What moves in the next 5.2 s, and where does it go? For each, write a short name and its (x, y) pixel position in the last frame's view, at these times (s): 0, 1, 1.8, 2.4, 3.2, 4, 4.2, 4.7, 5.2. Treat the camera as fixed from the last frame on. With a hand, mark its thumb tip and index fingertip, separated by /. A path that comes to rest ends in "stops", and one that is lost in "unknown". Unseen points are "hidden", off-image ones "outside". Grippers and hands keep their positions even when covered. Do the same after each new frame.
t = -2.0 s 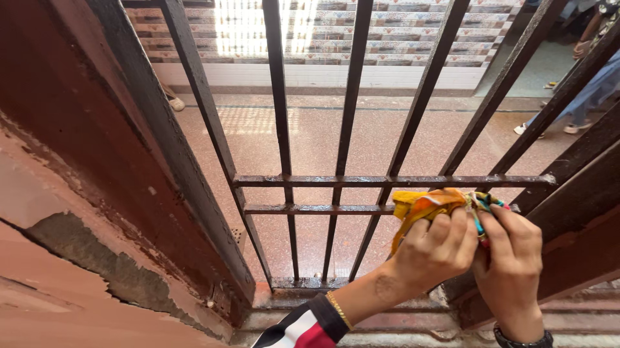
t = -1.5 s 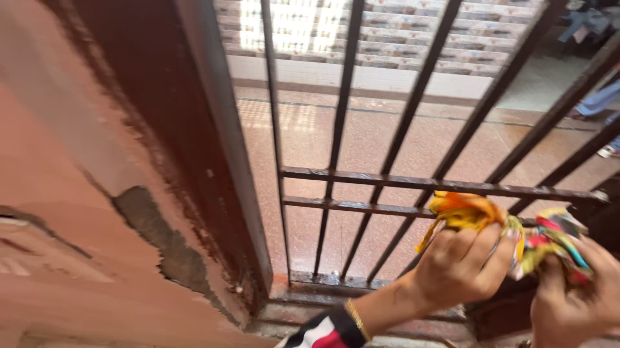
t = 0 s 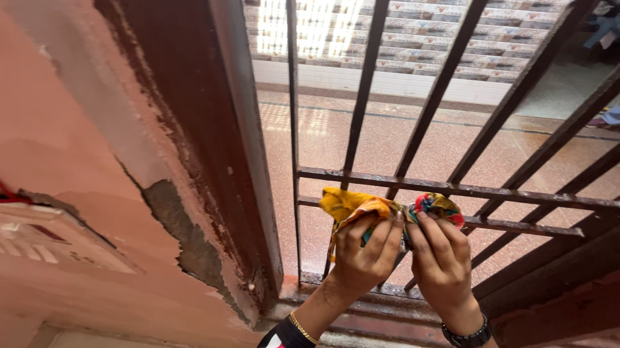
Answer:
yellow multicolored cloth: (392, 210) (525, 219) (503, 222) (427, 213) (342, 203) (377, 207) (402, 211) (471, 217) (524, 222)
left hand: (397, 233)/(398, 217) (535, 246)/(531, 236) (498, 242)/(495, 233) (422, 232)/(420, 218) (332, 218)/(329, 204) (383, 225)/(384, 209) (405, 229)/(405, 213) (476, 239)/(470, 229) (531, 243)/(528, 237)
right hand: (421, 236)/(411, 221) (544, 254)/(546, 232) (508, 250)/(512, 234) (440, 244)/(435, 221) (349, 222)/(343, 205) (403, 228)/(397, 209) (421, 233)/(416, 215) (475, 238)/(481, 225) (533, 243)/(540, 229)

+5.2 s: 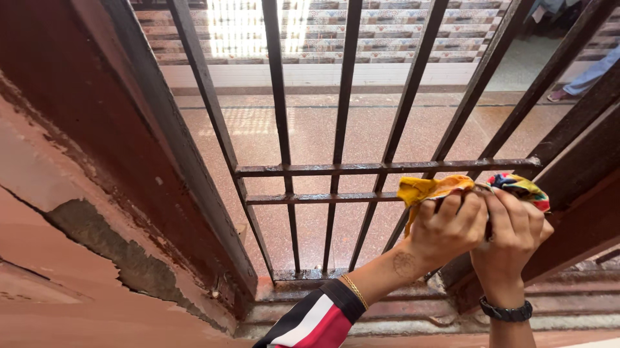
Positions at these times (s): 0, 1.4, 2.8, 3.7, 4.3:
yellow multicolored cloth: (472, 189) (352, 193) (333, 251) (309, 204) (324, 203)
left hand: (477, 208)/(474, 203) (339, 211)/(336, 193) (335, 303)/(283, 232) (285, 215)/(294, 205) (302, 213)/(309, 198)
right hand: (483, 207)/(487, 193) (359, 213)/(351, 193) (337, 244)/(358, 208) (338, 213)/(330, 191) (343, 217)/(338, 194)

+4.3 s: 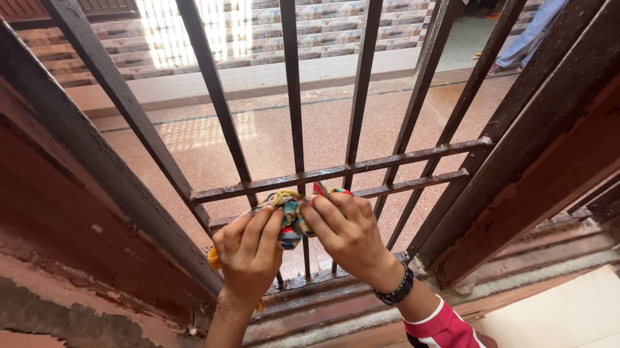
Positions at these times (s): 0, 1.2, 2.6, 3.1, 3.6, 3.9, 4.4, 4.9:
yellow multicolored cloth: (293, 213) (409, 182) (393, 193) (352, 204) (307, 213) (280, 220) (278, 222) (325, 214)
left hand: (272, 226)/(277, 210) (411, 196)/(412, 181) (385, 205)/(385, 195) (335, 220)/(338, 205) (290, 227)/(291, 216) (264, 239)/(259, 223) (267, 237)/(260, 224) (320, 222)/(318, 212)
right hand: (314, 222)/(304, 201) (434, 196)/(428, 181) (415, 204)/(407, 183) (368, 213)/(361, 194) (329, 220)/(314, 205) (299, 228)/(283, 209) (295, 232)/(282, 213) (344, 219)/(340, 205)

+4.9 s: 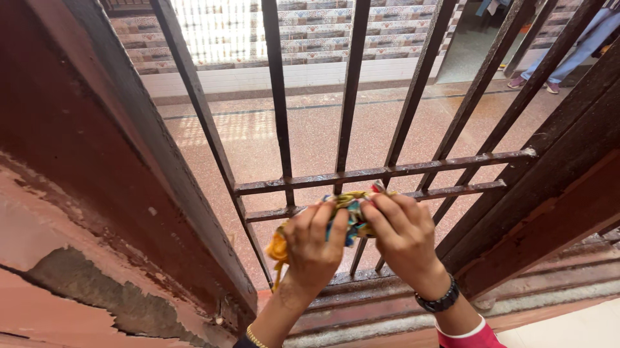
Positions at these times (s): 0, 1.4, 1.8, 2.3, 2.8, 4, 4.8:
yellow multicolored cloth: (349, 211) (453, 185) (485, 165) (470, 157) (447, 163) (298, 196) (278, 191)
left hand: (343, 218)/(342, 208) (460, 197)/(462, 186) (506, 184)/(501, 174) (476, 157)/(478, 155) (445, 167)/(442, 168) (280, 202)/(277, 194) (265, 199)/(261, 195)
right hand: (368, 216)/(366, 202) (480, 200)/(478, 179) (532, 184)/(532, 166) (499, 169)/(500, 157) (462, 172)/(461, 162) (308, 202)/(300, 189) (294, 207)/(280, 185)

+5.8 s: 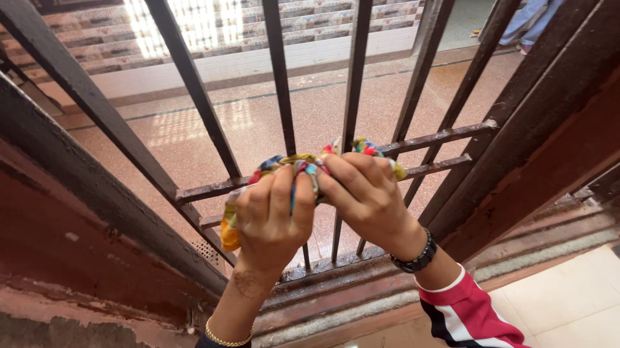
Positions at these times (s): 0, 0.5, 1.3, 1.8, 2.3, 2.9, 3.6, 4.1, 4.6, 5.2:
yellow multicolored cloth: (310, 172) (354, 155) (400, 144) (431, 135) (400, 147) (279, 183) (279, 207) (360, 234) (398, 150) (379, 199)
left hand: (302, 180)/(301, 172) (366, 163)/(364, 159) (424, 147)/(419, 149) (456, 136)/(453, 141) (405, 152)/(407, 154) (276, 188)/(262, 191) (279, 217)/(264, 208) (378, 266)/(341, 227) (354, 169)/(348, 141) (354, 191)/(356, 172)
right hand: (320, 188)/(316, 170) (384, 171)/(377, 158) (431, 156)/(427, 144) (461, 143)/(464, 135) (424, 158)/(423, 145) (296, 184)/(283, 171) (284, 221)/(283, 201) (335, 298)/(351, 234) (350, 155)/(385, 138) (366, 209)/(381, 189)

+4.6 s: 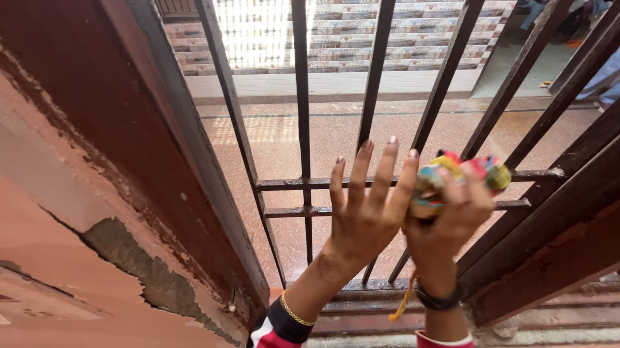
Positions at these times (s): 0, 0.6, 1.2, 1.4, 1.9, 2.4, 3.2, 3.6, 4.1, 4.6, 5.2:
yellow multicolored cloth: (455, 179) (428, 225) (448, 230) (431, 240) (445, 215) (503, 204) (512, 220) (494, 236) (460, 246) (431, 233) (440, 225)
left hand: (410, 190)/(409, 163) (403, 214)/(409, 195) (420, 267)/(409, 219) (387, 246)/(397, 216) (427, 224)/(425, 216) (493, 220)/(495, 213) (499, 243)/(509, 221) (481, 266)/(490, 243) (456, 269)/(459, 242) (430, 251)/(431, 231) (433, 256)/(427, 222)
right hand: (407, 178)/(444, 166) (412, 232)/(432, 215) (454, 238)/(469, 208) (463, 250)/(486, 213) (459, 230)/(471, 208) (507, 227)/(518, 210) (515, 231)/(540, 224) (502, 261)/(514, 242) (465, 259)/(477, 245) (440, 244)/(450, 231) (438, 234)/(459, 223)

